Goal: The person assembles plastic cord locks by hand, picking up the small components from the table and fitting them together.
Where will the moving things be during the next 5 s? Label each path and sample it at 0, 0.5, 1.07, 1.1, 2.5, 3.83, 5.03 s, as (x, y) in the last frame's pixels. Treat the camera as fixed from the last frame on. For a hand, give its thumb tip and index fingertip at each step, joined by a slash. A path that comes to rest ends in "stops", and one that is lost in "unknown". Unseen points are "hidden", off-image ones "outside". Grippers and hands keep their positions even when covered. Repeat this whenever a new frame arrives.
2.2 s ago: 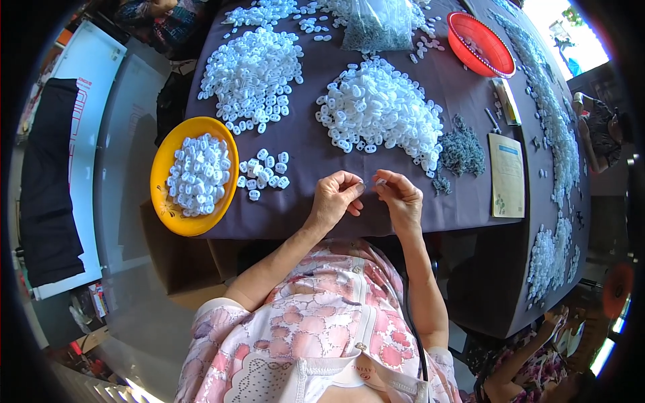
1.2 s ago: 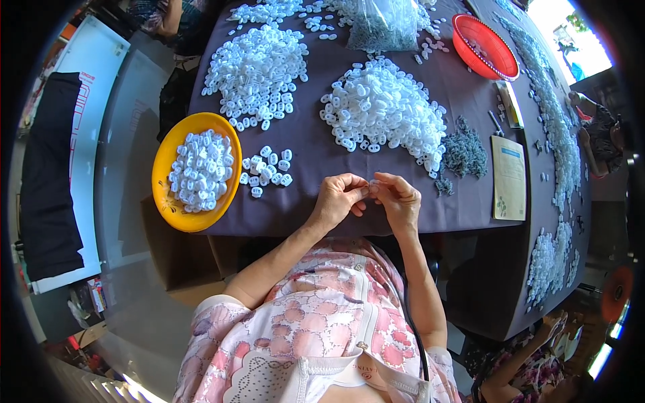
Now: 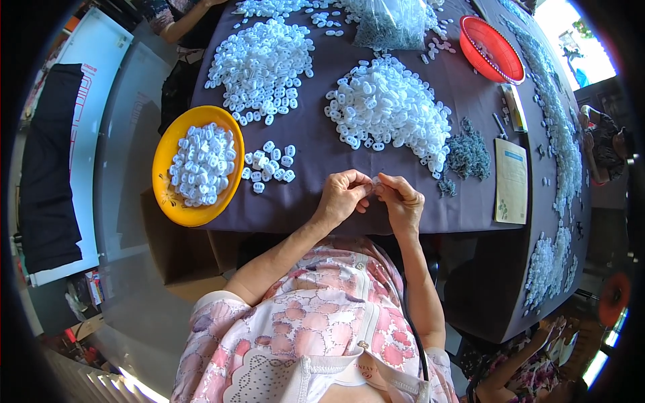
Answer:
white plastic cord lock: (375, 181) (372, 182) (382, 186) (382, 185) hidden (386, 194) hidden
left hand: (369, 183)/(372, 185) (369, 185)/(372, 186) (375, 187)/(378, 182) (376, 186)/(380, 179) (385, 198)/(384, 197) (382, 182)/(380, 189) (361, 177)/(357, 176)
right hand: (379, 186)/(379, 176) (377, 187)/(375, 177) (386, 189)/(386, 182) (389, 190)/(388, 183) (393, 203)/(392, 195) (397, 210)/(399, 203) (438, 194)/(441, 193)

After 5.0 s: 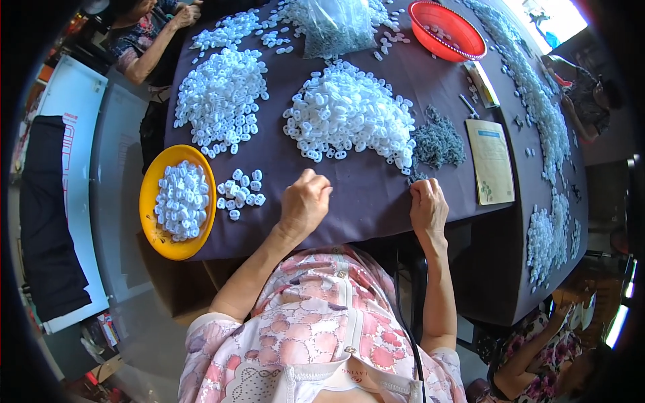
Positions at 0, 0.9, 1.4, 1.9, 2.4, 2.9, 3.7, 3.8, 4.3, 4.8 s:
left hand: (331, 188)/(326, 188) (350, 184)/(353, 171) (369, 194)/(371, 186) (383, 193)/(380, 192) (382, 191)/(378, 193) (380, 189)/(378, 195) (381, 197)/(383, 202) (380, 196)/(381, 201) (382, 201)/(382, 203) (381, 205)/(380, 204)
right hand: (414, 189)/(417, 188) (415, 191)/(414, 184) (406, 192)/(407, 188) (387, 198)/(388, 195) (388, 194)/(385, 192) (384, 198)/(381, 193) (383, 204)/(387, 201) (383, 202)/(384, 195) (387, 199)/(383, 197) (389, 196)/(385, 192)

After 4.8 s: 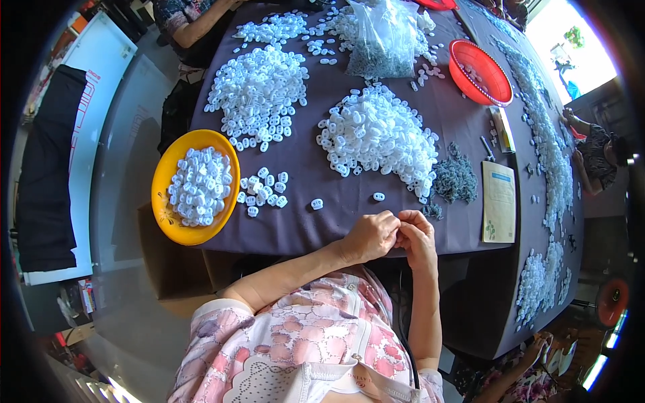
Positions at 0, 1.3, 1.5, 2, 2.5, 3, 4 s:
small white cord lock piece: hidden hidden hidden hidden hidden (358, 169) (373, 216)
left hand: (394, 227)/(394, 226) (386, 228)/(385, 226) (383, 220)/(381, 218) (374, 212)/(375, 212) (366, 197)/(364, 200) (358, 178)/(357, 173) (370, 217)/(373, 213)
right hand: (403, 220)/(399, 216) (391, 226)/(391, 222) (404, 224)/(403, 220) (387, 222)/(386, 211) (388, 220)/(388, 219) (390, 218)/(390, 217) (381, 211)/(378, 210)

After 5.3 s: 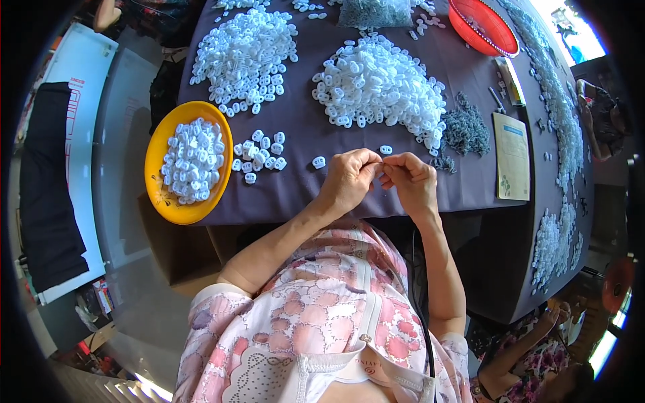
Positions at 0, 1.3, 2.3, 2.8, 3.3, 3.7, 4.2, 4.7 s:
white plastic cord lock shell: (386, 149) (392, 153) (393, 162) (387, 163) (385, 161) (391, 168) hidden hidden
left hand: (378, 163)/(380, 165) (374, 157)/(376, 162) (379, 165)/(380, 168) (380, 165)/(381, 168) (378, 160)/(382, 164) (382, 162)/(388, 159) (386, 174)/(384, 175) (381, 174)/(382, 176)
right hand: (387, 165)/(383, 164) (394, 155)/(393, 152) (391, 165)/(387, 153) (388, 164)/(385, 153) (384, 167)/(383, 154) (392, 171)/(390, 162) (396, 177)/(394, 171) (395, 177)/(394, 170)

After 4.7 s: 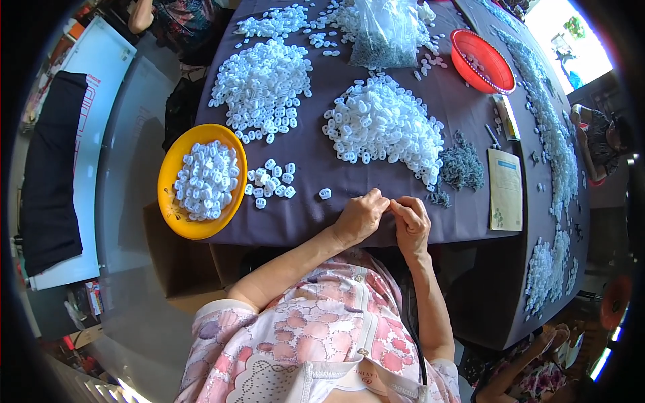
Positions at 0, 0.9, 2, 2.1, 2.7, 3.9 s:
left hand: (382, 206)/(383, 208) (382, 210)/(382, 212) (381, 196)/(378, 202) (381, 196)/(378, 201) (380, 199)/(379, 206) (297, 190)/(291, 190)
right hand: (395, 210)/(394, 203) (396, 213)/(394, 205) (426, 201)/(427, 195) (425, 201)/(427, 195) (380, 215)/(387, 197) (425, 200)/(427, 198)

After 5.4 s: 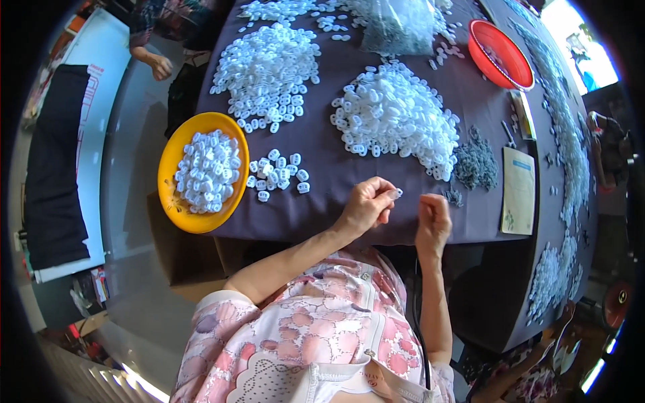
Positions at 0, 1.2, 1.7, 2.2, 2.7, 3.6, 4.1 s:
small white cord lock piece: (398, 192) (386, 210) (386, 209) (388, 208) (380, 200) (366, 185) (381, 190)
left hand: (396, 191)/(396, 195) (384, 205)/(386, 209) (385, 206)/(385, 209) (383, 195)/(389, 204) (387, 208)/(386, 206) (365, 185)/(364, 183) (382, 188)/(382, 187)
right hand: (422, 203)/(421, 202) (391, 207)/(392, 202) (391, 209)/(392, 205) (395, 210)/(396, 206) (397, 212)/(396, 208) (386, 160)/(386, 156) (394, 188)/(392, 176)

